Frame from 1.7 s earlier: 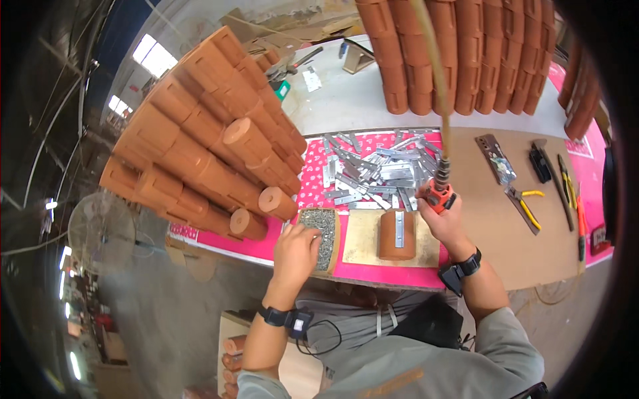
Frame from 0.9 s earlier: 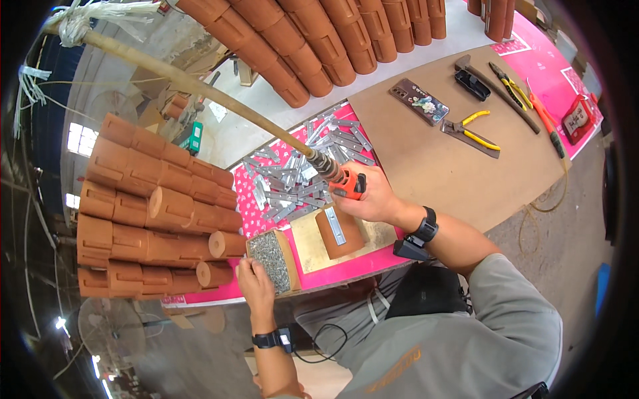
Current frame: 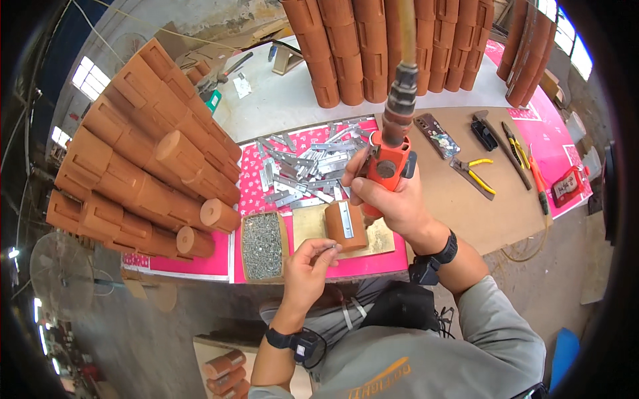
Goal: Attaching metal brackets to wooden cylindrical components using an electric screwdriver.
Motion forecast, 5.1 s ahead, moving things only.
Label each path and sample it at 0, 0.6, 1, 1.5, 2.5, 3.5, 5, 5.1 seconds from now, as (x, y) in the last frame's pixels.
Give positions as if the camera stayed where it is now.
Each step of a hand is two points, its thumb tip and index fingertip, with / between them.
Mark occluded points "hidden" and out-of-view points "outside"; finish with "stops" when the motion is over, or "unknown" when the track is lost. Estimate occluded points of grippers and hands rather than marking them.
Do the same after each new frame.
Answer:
orange power screwdriver: (385, 170) (382, 180) (385, 183) (360, 160) (362, 163) (368, 173) stops
small screw: (333, 246) (344, 243) (350, 240) (345, 207) (345, 210) hidden hidden hidden
left hand: (333, 250)/(333, 245) (342, 249)/(338, 244) (350, 246)/(345, 241) (345, 215)/(341, 208) (346, 219)/(343, 210) (354, 234)/(333, 202) (362, 231)/(336, 195) (366, 238)/(347, 195)
right hand: (355, 187)/(353, 170) (350, 198)/(343, 179) (352, 204)/(349, 180) (336, 173)/(334, 159) (337, 175)/(335, 161) (340, 185)/(342, 173) (352, 182)/(352, 162) (356, 184)/(355, 164)

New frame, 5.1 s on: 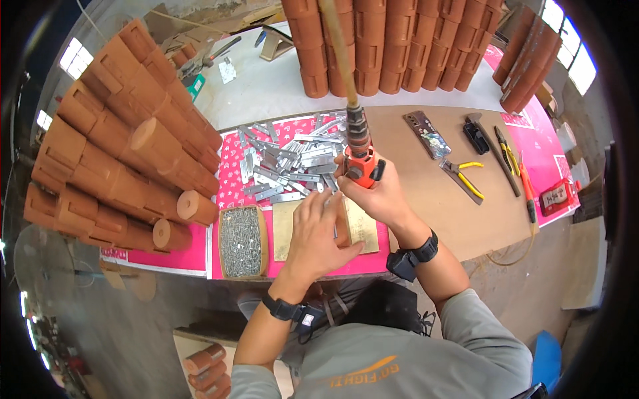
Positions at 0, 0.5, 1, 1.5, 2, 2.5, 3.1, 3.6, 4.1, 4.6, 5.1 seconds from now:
flat metal bracket: hidden hidden hidden hidden (284, 194) (283, 181) (335, 188) (331, 191) (332, 193) (336, 198) (335, 218)
left hand: (350, 237)/(332, 191) (327, 256)/(316, 200) (320, 253)/(305, 200) (285, 204)/(282, 194) (283, 197)/(276, 193) (283, 181)/(277, 184) (323, 186)/(311, 168) (325, 190)/(315, 175) (325, 190)/(315, 178) (329, 196)/(321, 186) (327, 212)/(318, 198)
right hand: (342, 181)/(342, 160) (343, 192)/(337, 180) (349, 191)/(344, 178) stops

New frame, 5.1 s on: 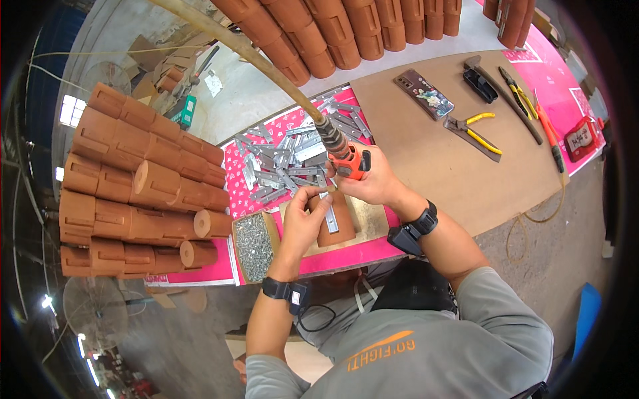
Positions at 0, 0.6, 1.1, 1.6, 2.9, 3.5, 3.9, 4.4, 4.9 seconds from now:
orange power screwdriver: (349, 164) (353, 162) (364, 157) (371, 153) (379, 142) (364, 176) (343, 208) (345, 214) (347, 201)
brown wooden cylinder: (333, 219) (330, 218) (324, 221) (304, 234) (276, 262) stops
flat metal bracket: (329, 212) (323, 215) (316, 218) (306, 228) stops
small screw: hidden hidden hidden hidden hidden (329, 251) (350, 247) (353, 249) (337, 241)
left hand: (333, 201)/(322, 189) (349, 245)/(325, 191) (354, 241)/(317, 184) (351, 247)/(315, 198) (248, 251)/(247, 246) (328, 255)/(327, 245) (348, 256)/(347, 247) (351, 257)/(350, 252) (350, 238)/(344, 230)
right hand: (339, 181)/(332, 166) (340, 181)/(333, 167) (347, 175)/(341, 159) (355, 170)/(348, 159) (359, 159)/(352, 149) (340, 204)/(328, 181) (315, 237)/(301, 213) (320, 240)/(307, 225) (317, 224)/(306, 208)

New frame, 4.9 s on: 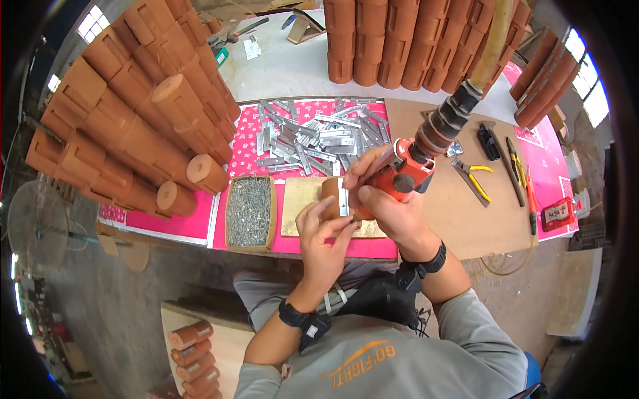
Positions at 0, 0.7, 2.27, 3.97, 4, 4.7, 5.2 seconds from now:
orange power screwdriver: (398, 178) (372, 152) (393, 171) (405, 156) (404, 156) (377, 134) (371, 143)
brown wooden cylinder: (335, 199) (342, 199) (338, 201) (338, 201) (338, 201) (352, 205) (343, 202)
small screw: hidden hidden hidden (349, 221) (348, 221) (346, 181) hidden
left hand: (352, 228)/(349, 219) (356, 219)/(339, 194) (261, 216)/(259, 211) (346, 228)/(347, 219) (347, 228)/(347, 219) (342, 192)/(338, 184) (353, 214)/(325, 177)
right hand: (361, 191)/(359, 172) (345, 168)/(342, 148) (365, 182)/(365, 170) (371, 173)/(367, 143) (371, 174)/(368, 145) (347, 146)/(344, 127) (343, 155)/(340, 135)

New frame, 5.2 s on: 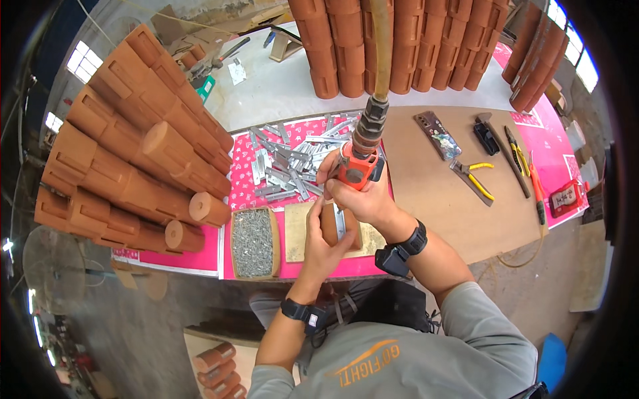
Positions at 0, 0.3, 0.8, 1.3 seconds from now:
orange power screwdriver: (357, 169) (354, 175) (364, 165) (382, 171)
left hand: (353, 233)/(322, 199) (362, 241)/(320, 198) (359, 240)/(322, 198) (342, 251)/(339, 200)
right hand: (331, 185)/(326, 165) (328, 188)/(327, 179) (338, 181)/(336, 159) (367, 177)/(369, 166)

